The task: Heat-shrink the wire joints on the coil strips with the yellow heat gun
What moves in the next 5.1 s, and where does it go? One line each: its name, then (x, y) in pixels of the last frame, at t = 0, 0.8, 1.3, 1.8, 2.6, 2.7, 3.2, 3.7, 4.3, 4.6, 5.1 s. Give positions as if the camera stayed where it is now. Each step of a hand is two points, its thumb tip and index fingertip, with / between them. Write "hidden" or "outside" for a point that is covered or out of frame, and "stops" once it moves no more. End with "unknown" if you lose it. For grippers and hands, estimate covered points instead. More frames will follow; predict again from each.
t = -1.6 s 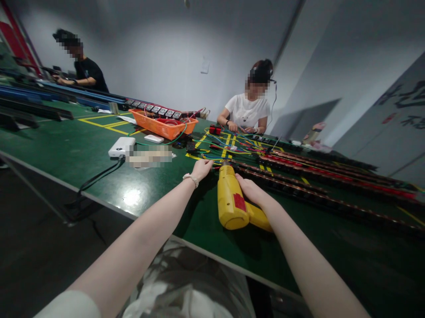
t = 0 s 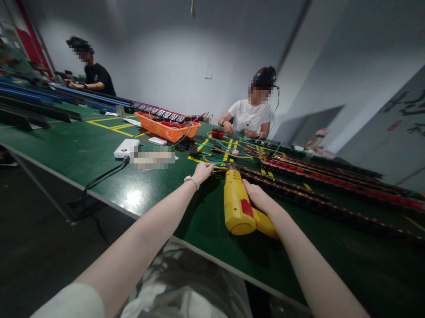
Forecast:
yellow heat gun: (240, 205) (224, 204) (229, 204) (241, 205) (224, 203) (222, 202) (233, 203) (238, 204) (221, 201) (223, 202) (242, 205)
right hand: (242, 180)/(238, 189) (228, 177)/(224, 184) (231, 178)/(227, 188) (242, 182)/(239, 189) (229, 177)/(226, 184) (227, 177)/(225, 182) (237, 179)/(235, 186) (240, 179)/(239, 188) (226, 177)/(223, 181) (227, 176)/(226, 187) (244, 180)/(240, 191)

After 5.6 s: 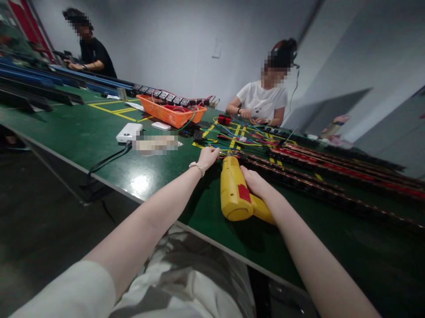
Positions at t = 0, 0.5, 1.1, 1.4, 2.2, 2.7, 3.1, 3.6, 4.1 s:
yellow heat gun: (236, 191) (231, 190) (246, 193) (246, 193) (239, 190) (231, 184) (231, 186) (227, 184) (227, 183)
right hand: (240, 167)/(235, 174) (235, 166)/(230, 174) (250, 169)/(245, 178) (251, 168)/(244, 178) (244, 163)/(242, 175) (236, 161)/(232, 170) (241, 181)/(232, 178) (238, 176)/(235, 174) (237, 176)/(238, 176)

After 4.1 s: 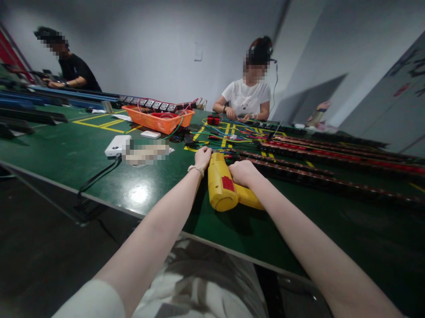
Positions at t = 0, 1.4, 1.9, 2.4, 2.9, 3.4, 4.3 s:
yellow heat gun: (222, 183) (228, 183) (221, 183) (235, 183) (220, 184) (222, 184) (237, 184)
right hand: (231, 175)/(232, 175) (237, 175)/(236, 175) (233, 176)/(230, 176) (245, 177)/(242, 178) (231, 176)/(229, 176) (233, 177)/(232, 178) (247, 175)/(243, 172)

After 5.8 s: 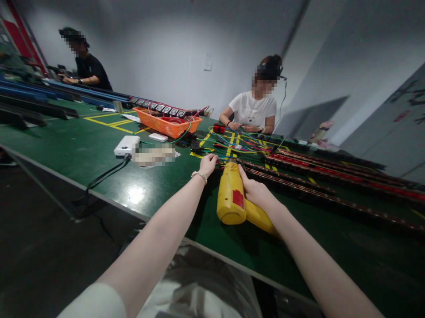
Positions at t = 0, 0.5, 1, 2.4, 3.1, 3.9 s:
yellow heat gun: (232, 195) (233, 194) (221, 191) (245, 222) (240, 227) (239, 228)
left hand: (217, 156)/(219, 160) (217, 156)/(219, 161) (217, 156)/(219, 160) (221, 159)/(218, 165) (267, 154)/(264, 158) (266, 174)/(267, 171)
right hand: (243, 189)/(241, 164) (244, 188)/(244, 163) (234, 186)/(230, 159) (255, 209)/(248, 178) (255, 214)/(246, 181) (254, 215)/(247, 183)

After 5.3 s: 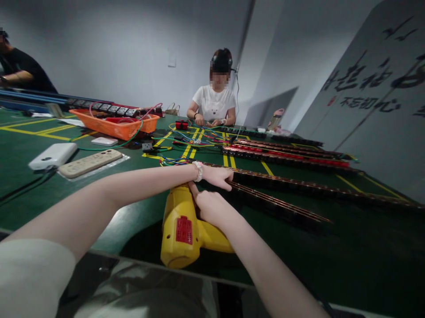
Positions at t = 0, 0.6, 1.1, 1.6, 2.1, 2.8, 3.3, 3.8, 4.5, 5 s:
yellow heat gun: (181, 226) (182, 225) (184, 226) (190, 224) (186, 205) (195, 194) (177, 191) (150, 189) (159, 191) (184, 189)
short black coil strip with wires: (266, 201) (254, 186) (230, 178) (215, 177) (208, 178) (208, 175) (212, 175) (216, 174) stops
left hand: (229, 190)/(229, 184) (218, 173)/(215, 165) (202, 167)/(198, 165) (159, 164)/(160, 161) (157, 166)/(152, 168) (152, 159)/(150, 164) (148, 152)/(151, 153) stops
right hand: (203, 206)/(188, 183) (202, 206)/(188, 177) (201, 208)/(188, 177) (197, 203)/(188, 174) (191, 191)/(187, 165) (199, 187)/(200, 161) (185, 183)/(182, 158) (165, 181)/(157, 154) (173, 184)/(166, 158) (194, 184)/(192, 159)

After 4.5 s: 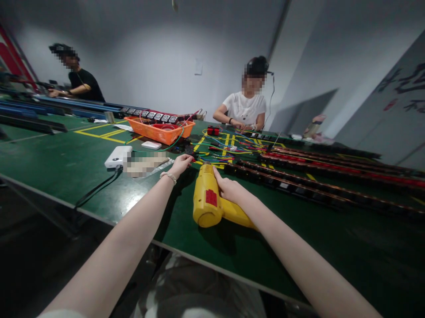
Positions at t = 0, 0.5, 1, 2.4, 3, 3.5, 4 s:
yellow heat gun: (208, 197) (230, 197) (231, 197) (206, 196) (230, 196) (213, 195) (196, 193)
right hand: (220, 191)/(214, 165) (241, 193)/(239, 167) (240, 192)/(238, 166) (219, 190)/(213, 164) (240, 191)/(239, 165) (227, 189)/(219, 164) (210, 186)/(203, 161)

